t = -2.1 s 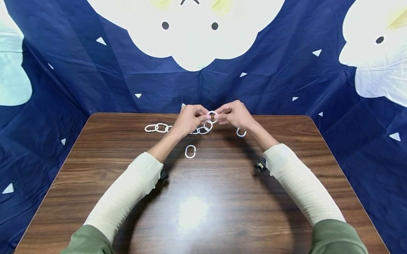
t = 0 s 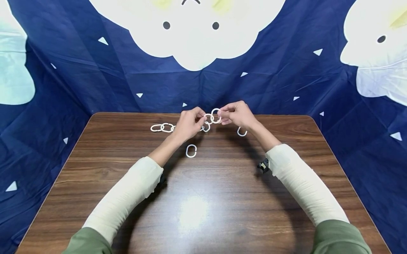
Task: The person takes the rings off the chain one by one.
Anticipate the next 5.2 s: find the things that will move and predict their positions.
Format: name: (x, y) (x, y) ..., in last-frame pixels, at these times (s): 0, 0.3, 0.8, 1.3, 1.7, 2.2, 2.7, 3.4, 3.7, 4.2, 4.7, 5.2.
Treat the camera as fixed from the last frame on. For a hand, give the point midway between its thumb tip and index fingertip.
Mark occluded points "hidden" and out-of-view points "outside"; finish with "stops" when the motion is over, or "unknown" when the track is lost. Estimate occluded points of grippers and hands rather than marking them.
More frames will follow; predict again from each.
white plastic ring: (216, 116) (217, 117) (218, 118) (219, 119) (220, 119) (227, 121) (235, 123) (245, 126) (249, 127) (254, 129) stops
right hand: (213, 113) (214, 114) (214, 115) (215, 116) (217, 117) (224, 119) (232, 120) (242, 123) (245, 124) (251, 126) stops

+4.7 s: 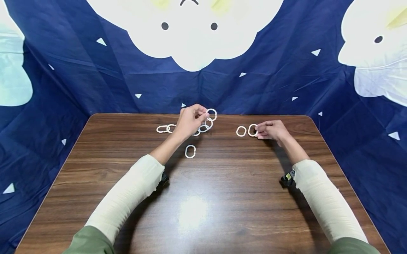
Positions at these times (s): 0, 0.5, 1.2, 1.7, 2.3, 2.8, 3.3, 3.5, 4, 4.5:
right hand: (250, 129) (250, 129) (249, 129) (249, 129) (249, 129) (249, 127) (245, 122) (241, 120) (231, 114) (222, 112)

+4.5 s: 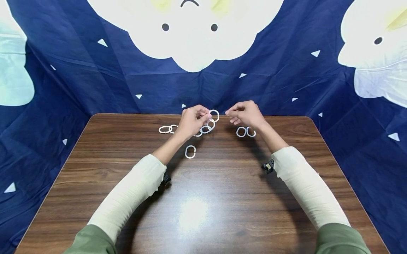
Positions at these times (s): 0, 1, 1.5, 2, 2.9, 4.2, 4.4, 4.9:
left hand: (205, 115) (206, 115) (206, 115) (205, 115) (204, 118) (211, 125) stops
right hand: (222, 113) (212, 114) stops

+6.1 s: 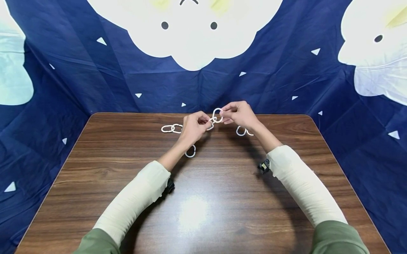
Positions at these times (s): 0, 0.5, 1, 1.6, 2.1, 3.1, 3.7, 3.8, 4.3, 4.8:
white plastic ring: (218, 115) (218, 118) (219, 121) (220, 122) (227, 123) (241, 132) (249, 131) (251, 131) (258, 129) (261, 129)
left hand: (205, 122) (204, 118) (203, 117) (203, 118) (198, 116) (204, 117) stops
right hand: (215, 113) (215, 113) (215, 117) (216, 118) (223, 119) (236, 129) (245, 127) (247, 127) (255, 125) (260, 125)

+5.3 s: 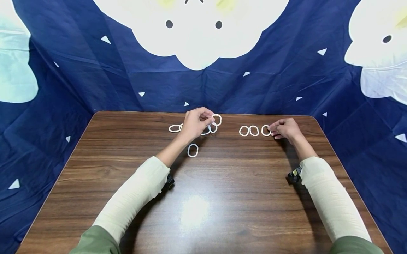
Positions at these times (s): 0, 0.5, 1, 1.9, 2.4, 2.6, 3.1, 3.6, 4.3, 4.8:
right hand: (265, 128) (265, 126) (263, 121) (246, 118) (234, 121) (230, 121) (225, 120) (223, 118) (218, 120) (216, 120)

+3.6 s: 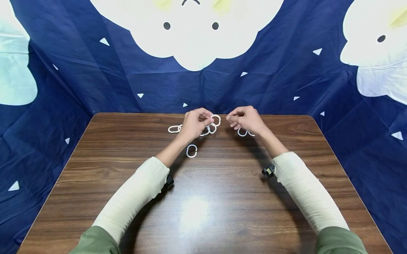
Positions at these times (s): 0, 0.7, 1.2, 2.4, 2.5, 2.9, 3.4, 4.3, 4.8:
left hand: (208, 118) (209, 118) (210, 119) (209, 127) (210, 127) (212, 128) (211, 127) (205, 123) (204, 120)
right hand: (221, 118) (216, 120) (214, 120) (213, 118) (213, 118) (212, 117) (211, 116) (214, 116) (215, 117)

